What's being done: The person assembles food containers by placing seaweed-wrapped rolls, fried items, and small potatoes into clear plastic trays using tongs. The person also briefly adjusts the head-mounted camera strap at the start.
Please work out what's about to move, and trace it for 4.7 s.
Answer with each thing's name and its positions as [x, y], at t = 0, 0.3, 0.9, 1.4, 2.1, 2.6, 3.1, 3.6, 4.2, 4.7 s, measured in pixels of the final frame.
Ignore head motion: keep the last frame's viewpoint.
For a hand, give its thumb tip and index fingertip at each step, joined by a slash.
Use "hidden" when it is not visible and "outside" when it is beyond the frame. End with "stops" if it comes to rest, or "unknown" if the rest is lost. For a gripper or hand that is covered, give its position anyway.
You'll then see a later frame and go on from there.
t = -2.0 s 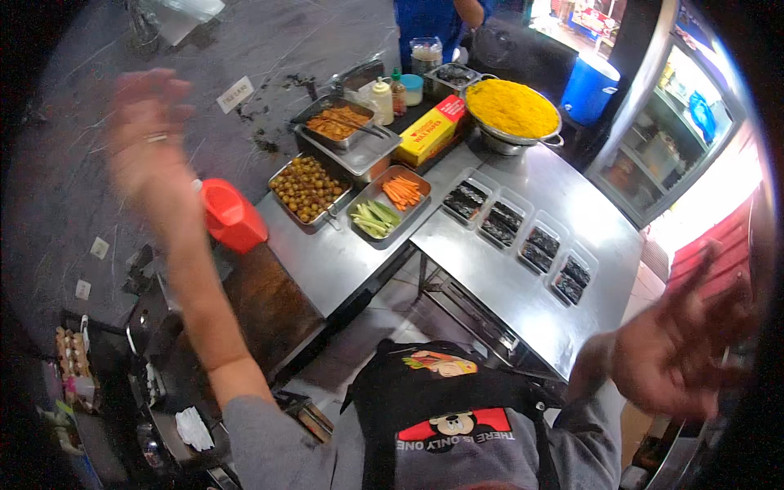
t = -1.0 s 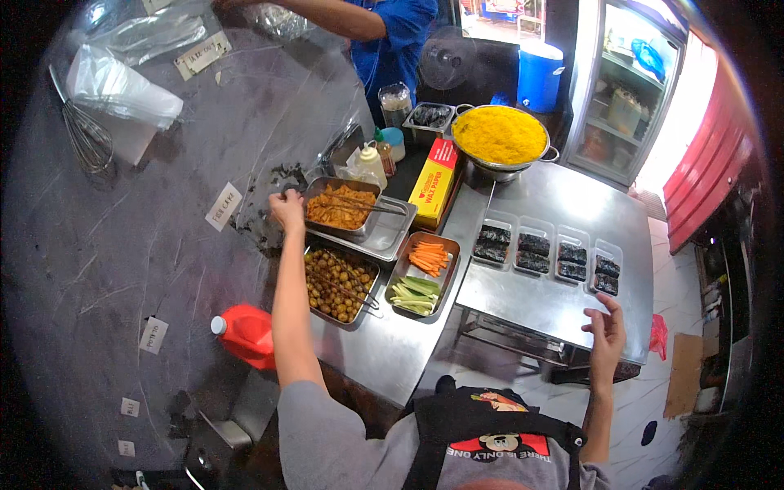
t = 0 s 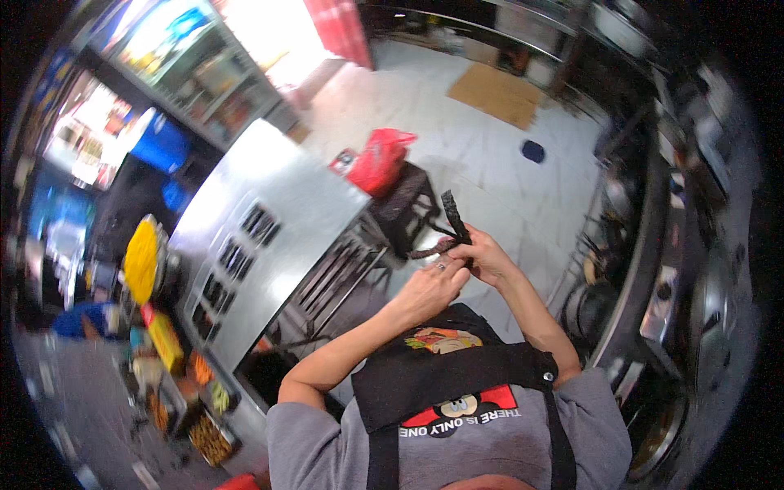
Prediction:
dark seaweed strips: [456, 228] [524, 208] [561, 163] [589, 121] [590, 64] hidden hidden hidden hidden hidden
left hand: [455, 288]/[455, 277] [496, 253]/[502, 242] [528, 158]/[538, 150] [592, 114]/[592, 111] [597, 50]/[598, 48] [610, 10]/[619, 13] outside/[615, 3] [621, 18]/[616, 19] [636, 47]/[634, 51] [587, 35]/[585, 42]
right hand: [452, 252]/[444, 224] [518, 199]/[511, 193] [561, 160]/[557, 159] [582, 127]/[577, 128] [594, 62]/[589, 66] [627, 97]/[627, 100] [618, 104]/[620, 106] [577, 87]/[576, 88] [510, 107]/[506, 111] [452, 142]/[446, 148]

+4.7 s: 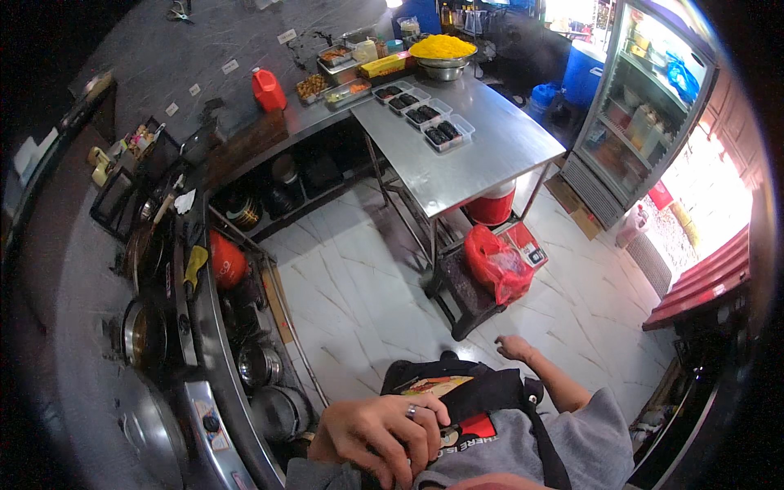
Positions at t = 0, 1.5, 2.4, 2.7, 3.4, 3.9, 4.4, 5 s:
long metal tweezer tongs: hidden [335, 47] [354, 49] [407, 33] [362, 39] [349, 48] [341, 47] [341, 47]
clear plastic tray with two seaweed rolls: [392, 92] [392, 92] [392, 92] [404, 103] [380, 83] [314, 79] [306, 81] [306, 76]
left hand: [386, 487]/[394, 484] [302, 90]/[307, 94] [373, 86]/[378, 88] [398, 95]/[398, 97] [372, 77]/[372, 84] [301, 82]/[303, 85] [292, 85]/[295, 88] [291, 81]/[294, 84]
right hand: [498, 350]/[497, 342] [342, 57]/[346, 51] [355, 57]/[362, 58] [397, 49]/[404, 50] [374, 39]/[379, 41] [358, 46]/[364, 49] [350, 44]/[354, 44] [354, 44]/[354, 43]

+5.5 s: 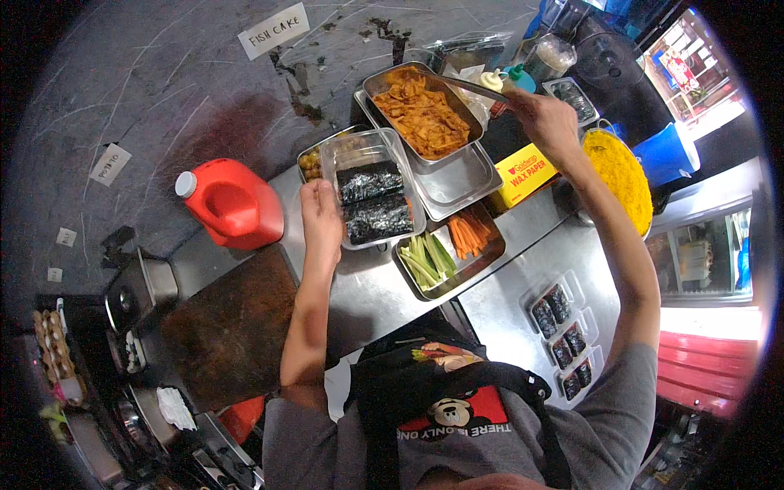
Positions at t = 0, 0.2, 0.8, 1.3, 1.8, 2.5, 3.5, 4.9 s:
long metal tweezer tongs: [468, 87] [486, 83] [486, 127] [490, 112] [476, 167] [495, 169] [445, 97] [513, 159]
clear plastic tray with two seaweed rolls: [372, 190] [383, 180] [376, 204] [384, 200] [420, 207] [415, 223] [376, 221] [436, 186]
left hand: [322, 181]/[327, 182] [336, 167]/[339, 166] [326, 191]/[332, 193] [336, 185]/[341, 187] [373, 189]/[377, 193] [368, 207]/[373, 209] [330, 210]/[336, 212] [392, 158]/[397, 165]
right hand: [512, 107]/[507, 97] [541, 111]/[534, 98] [519, 143]/[516, 128] [534, 131]/[529, 121] [549, 180]/[539, 167] [567, 176]/[562, 166] [489, 108]/[489, 107] [580, 187]/[578, 172]

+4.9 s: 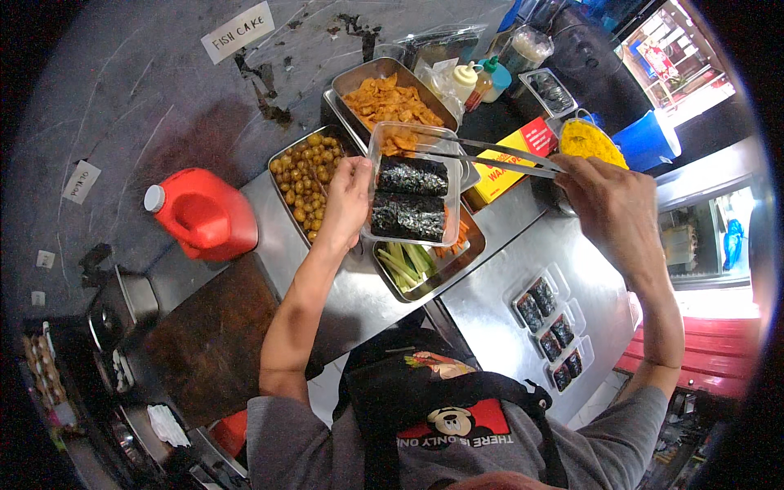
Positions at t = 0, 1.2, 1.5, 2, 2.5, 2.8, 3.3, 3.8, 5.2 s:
long metal tweezer tongs: [492, 154] [422, 86] [434, 77] [507, 157] [550, 212] [598, 241] [628, 292] [627, 265] [449, 112]
clear plastic tray with two seaweed rolls: [413, 185] [355, 213] [352, 210] [394, 212] [465, 242] [495, 257] [510, 252] [518, 252] [518, 252]
clear plastic tray with two seaweed rolls: [538, 301] [538, 301] [538, 301] [538, 301] [538, 301] [538, 301] [538, 301] [539, 300] [508, 288]
left hand: [366, 158]/[372, 165] [304, 195]/[313, 197] [302, 194]/[310, 195] [345, 188]/[351, 193] [427, 208]/[429, 215] [474, 223]/[477, 222] [505, 222]/[505, 218] [530, 278]/[517, 278] [479, 266]/[479, 253]
right hand: [564, 182]/[561, 166] [472, 94]/[473, 89] [483, 87]/[480, 81] [580, 181]/[573, 168] [615, 250]/[611, 238] [637, 279]/[636, 271] [642, 340]/[641, 334] [644, 320]/[643, 311] [491, 125]/[494, 121]

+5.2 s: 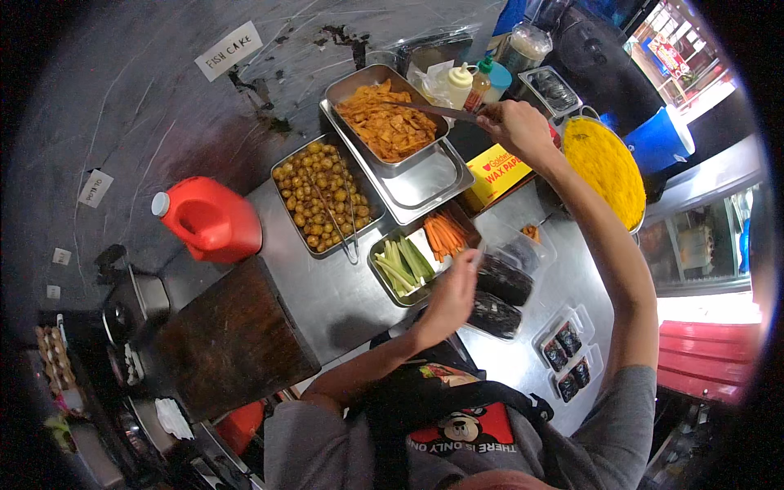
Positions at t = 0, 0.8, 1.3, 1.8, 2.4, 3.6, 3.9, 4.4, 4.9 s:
long metal tweezer tongs: [435, 110] [440, 93] [455, 159] [476, 173] [455, 90] [427, 139] [422, 186] [455, 152] [409, 95]
clear plastic tray with two seaweed rolls: [500, 288] [371, 212] [397, 214] [408, 226] [375, 223] [358, 218] [371, 222] [363, 222] [341, 231]
left hand: [470, 266]/[471, 251] [326, 208]/[350, 204] [348, 204]/[372, 201] [364, 215]/[384, 212] [330, 217]/[357, 218] [317, 212]/[343, 211] [328, 215]/[354, 217] [320, 217]/[346, 214] [302, 231]/[321, 221]
right hand: [478, 120]/[482, 115] [491, 106]/[490, 109] [531, 169]/[528, 168] [566, 181]/[558, 168] [522, 100]/[520, 95] [507, 144]/[513, 153] [502, 191]/[504, 185] [520, 157]/[522, 155] [446, 94]/[462, 102]

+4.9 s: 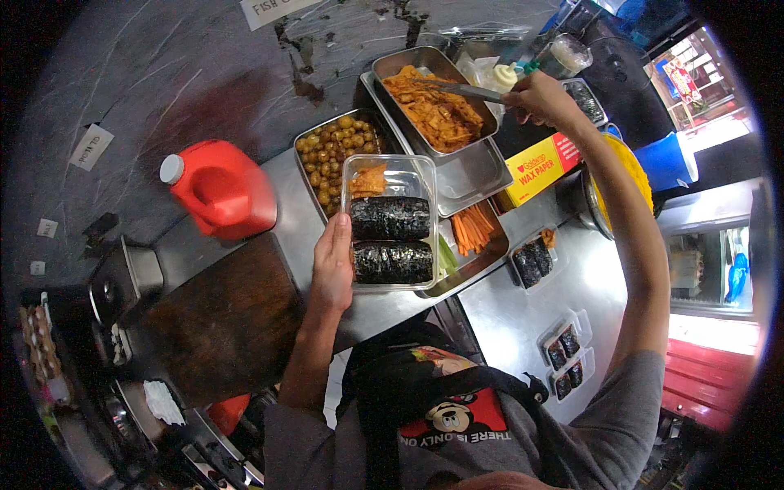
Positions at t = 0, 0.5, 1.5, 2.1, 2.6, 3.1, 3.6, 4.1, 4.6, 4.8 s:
long metal tweezer tongs: [463, 89] [449, 87] [497, 127] [510, 186] [527, 165] [511, 126] [502, 132] [499, 128] [523, 113] [516, 147]
clear plastic tray with two seaweed rolls: [390, 223] [377, 221] [408, 201] [417, 211] [404, 217] [393, 221] [392, 218] [397, 214] [416, 203] [426, 205]
left hand: [340, 217]/[358, 208] [325, 214]/[349, 217] [360, 187]/[380, 187] [367, 197]/[388, 195] [355, 204]/[379, 202] [345, 209]/[368, 207] [346, 206]/[368, 206] [347, 201]/[370, 204] [367, 186]/[389, 186] [379, 185]/[400, 185]
right hand: [503, 96]/[514, 108] [492, 96]/[494, 103] [568, 149]/[568, 159] [581, 198]/[582, 203] [580, 178]/[581, 186] [557, 141]/[560, 150] [551, 151]/[553, 154] [548, 149]/[547, 153] [583, 146]/[580, 153] [589, 182]/[585, 189]

